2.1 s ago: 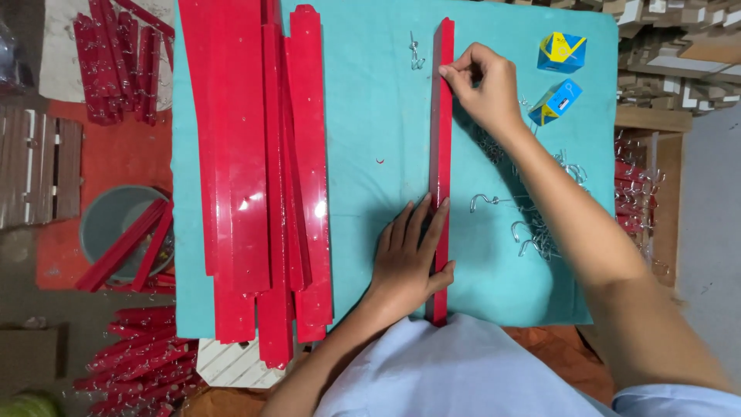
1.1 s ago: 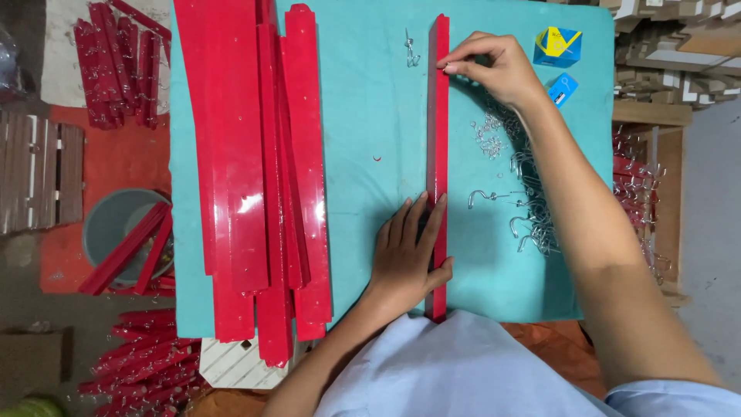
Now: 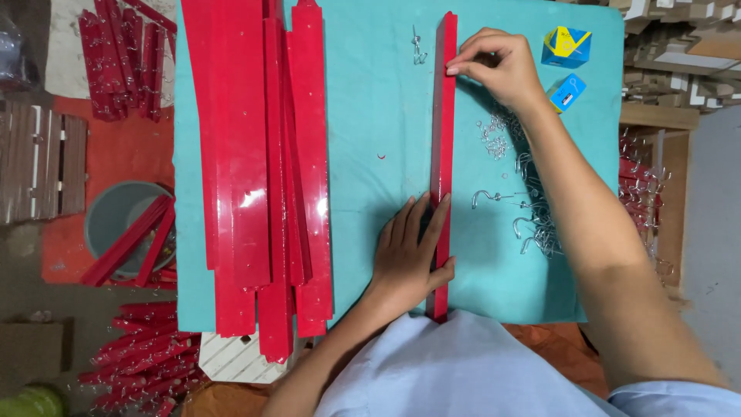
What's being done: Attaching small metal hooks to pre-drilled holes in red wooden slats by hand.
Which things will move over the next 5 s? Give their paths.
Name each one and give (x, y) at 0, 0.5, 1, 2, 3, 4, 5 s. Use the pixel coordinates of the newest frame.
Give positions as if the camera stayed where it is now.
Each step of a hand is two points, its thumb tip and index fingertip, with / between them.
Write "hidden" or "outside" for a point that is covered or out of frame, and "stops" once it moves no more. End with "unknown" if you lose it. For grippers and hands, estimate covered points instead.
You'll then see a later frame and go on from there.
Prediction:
tiny metal screw eye: (448, 68) (451, 62) (446, 62) (444, 60) (450, 62) (451, 53) (454, 52)
right hand: (449, 70)/(453, 66) (451, 63)/(444, 54) (445, 62)/(452, 63) (443, 63)/(446, 52) stops

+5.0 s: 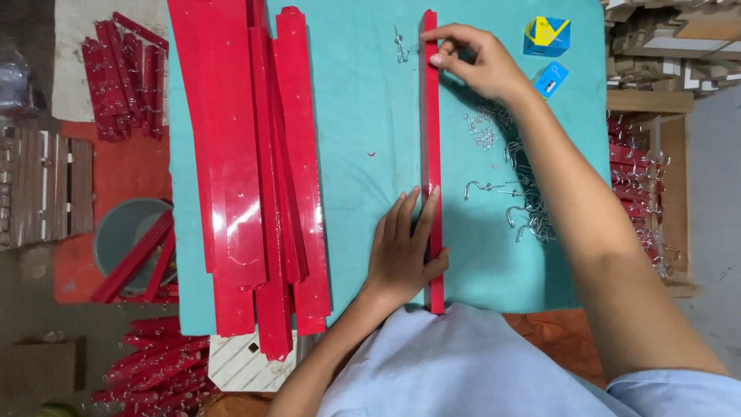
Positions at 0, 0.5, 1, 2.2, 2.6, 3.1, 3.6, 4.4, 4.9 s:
red wooden slat: (432, 162) (432, 161) (430, 160) (431, 147) (436, 144) (436, 141) (438, 139) (437, 147) (436, 149)
tiny metal screw eye: hidden hidden hidden hidden hidden (480, 124) (472, 179) (447, 235) (446, 240)
left hand: (448, 250)/(434, 194) (447, 249)/(433, 192) (448, 248)/(432, 194) (446, 245)/(431, 187) (449, 244)/(435, 186) (448, 222)/(418, 171) (463, 282)/(425, 214) (460, 282)/(432, 215) (453, 281)/(432, 217)
right hand: (431, 62)/(426, 54) (427, 58)/(443, 65) (434, 63)/(427, 54) (433, 53)/(442, 50) (438, 43)/(442, 56) (482, 130)/(481, 118) (472, 181)/(471, 173) (450, 236)/(451, 234) (446, 255)/(442, 225)

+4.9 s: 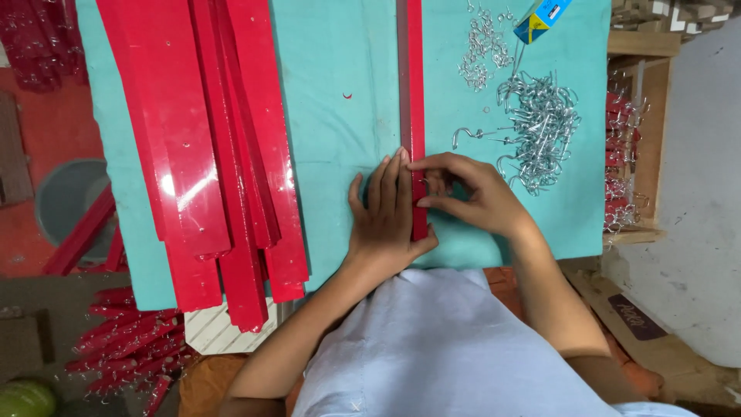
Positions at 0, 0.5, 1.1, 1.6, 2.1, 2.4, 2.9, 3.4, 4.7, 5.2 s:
tiny metal screw eye: (420, 182) (409, 177) (416, 182) (419, 182) (428, 185) (430, 183) (436, 185) (439, 185) hidden hidden
right hand: (420, 199)/(416, 166) (409, 182)/(417, 180) (423, 182)/(419, 178) (428, 182)/(423, 180) (436, 186)/(438, 184) (437, 189)/(440, 188) (444, 196)/(442, 174) (448, 189)/(447, 195) (455, 193)/(437, 187) (444, 191)/(444, 182)

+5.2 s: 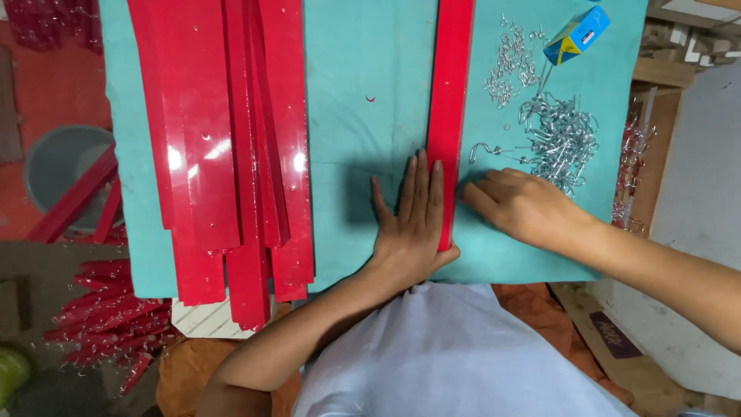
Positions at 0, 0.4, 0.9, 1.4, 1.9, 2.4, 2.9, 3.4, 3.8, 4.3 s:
right hand: (470, 202)/(470, 192) (468, 191)/(469, 215) (467, 194)/(464, 209) (466, 199)/(458, 195) (469, 193)/(468, 190) (470, 196)/(471, 189) (464, 197)/(465, 195) (462, 191)/(466, 210) (467, 197)/(463, 195) (471, 185)/(473, 208)

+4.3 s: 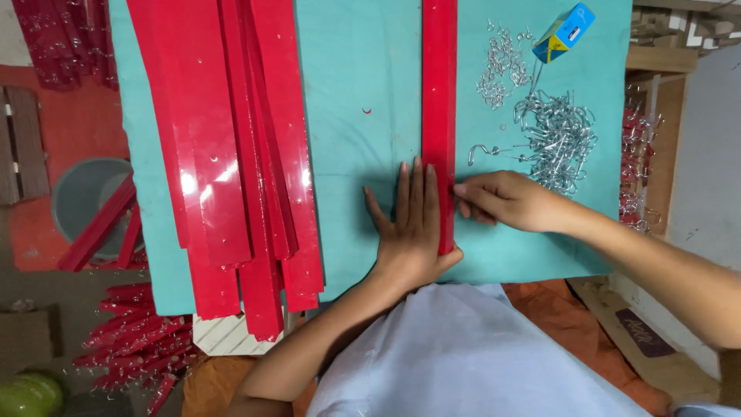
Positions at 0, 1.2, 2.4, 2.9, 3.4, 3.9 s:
red wooden slat: (438, 91) (404, 97) (407, 97) (412, 94) (412, 96) (426, 93)
tiny metal screw eye: (454, 190) (381, 191) hidden hidden hidden hidden
silver metal hook: (483, 151) (430, 228) (423, 241) (411, 236) stops
silver metal hook: hidden (519, 182) (519, 182) (519, 182) (519, 185) (455, 222)
silver metal hook: hidden (527, 201) (527, 201) (527, 201) (500, 216) (470, 232)
left hand: (444, 241)/(433, 170) (416, 245)/(383, 186) (414, 244)/(383, 189) (417, 246)/(386, 191) (429, 256)/(394, 197) (437, 255)/(426, 199)
right hand: (465, 188)/(470, 211) (432, 220)/(432, 225) (419, 230)/(429, 245) (416, 232)/(415, 229) (499, 203)/(524, 202) (481, 233)/(475, 242)

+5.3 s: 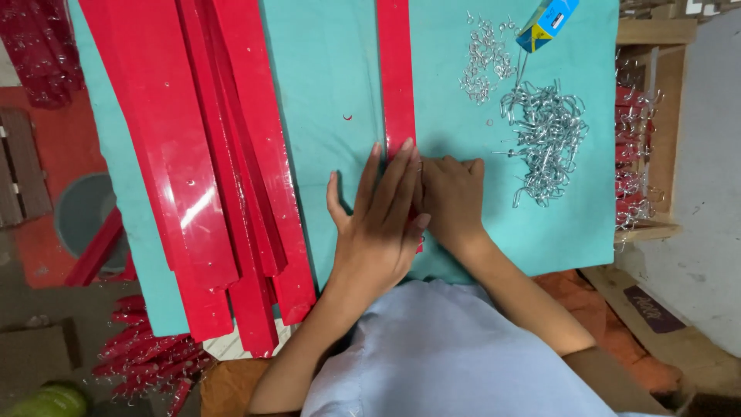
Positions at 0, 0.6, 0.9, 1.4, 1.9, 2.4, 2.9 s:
silver metal hook: hidden (435, 206) (436, 100) (420, 60) (414, 63) (409, 65) (403, 68)
left hand: (428, 207)/(417, 153) (431, 214)/(422, 159) (398, 154)/(391, 95) (398, 127)/(384, 78) outside outside outside
right hand: (410, 166)/(419, 181) (448, 216)/(445, 206) (439, 92)/(451, 102) (425, 53)/(428, 68) (416, 83)/(412, 75) (448, 90)/(458, 79) (559, 77)/(575, 61)

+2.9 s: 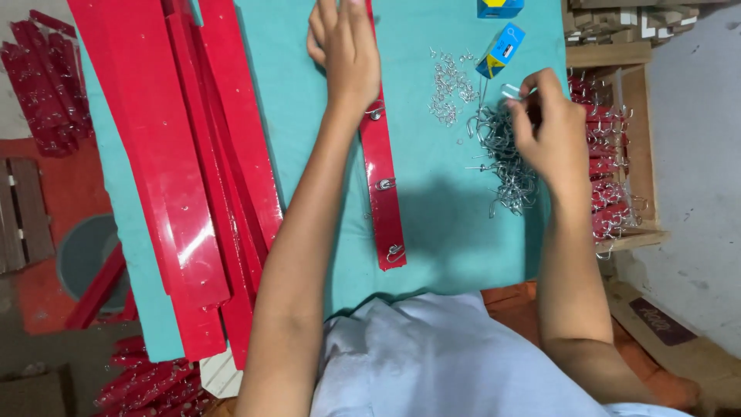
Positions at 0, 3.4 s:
silver metal hook: (512, 93) (479, 43)
left hand: (361, 9)/outside outside/(439, 12)
right hand: (516, 107)/(526, 93) (477, 35)/(493, 12)

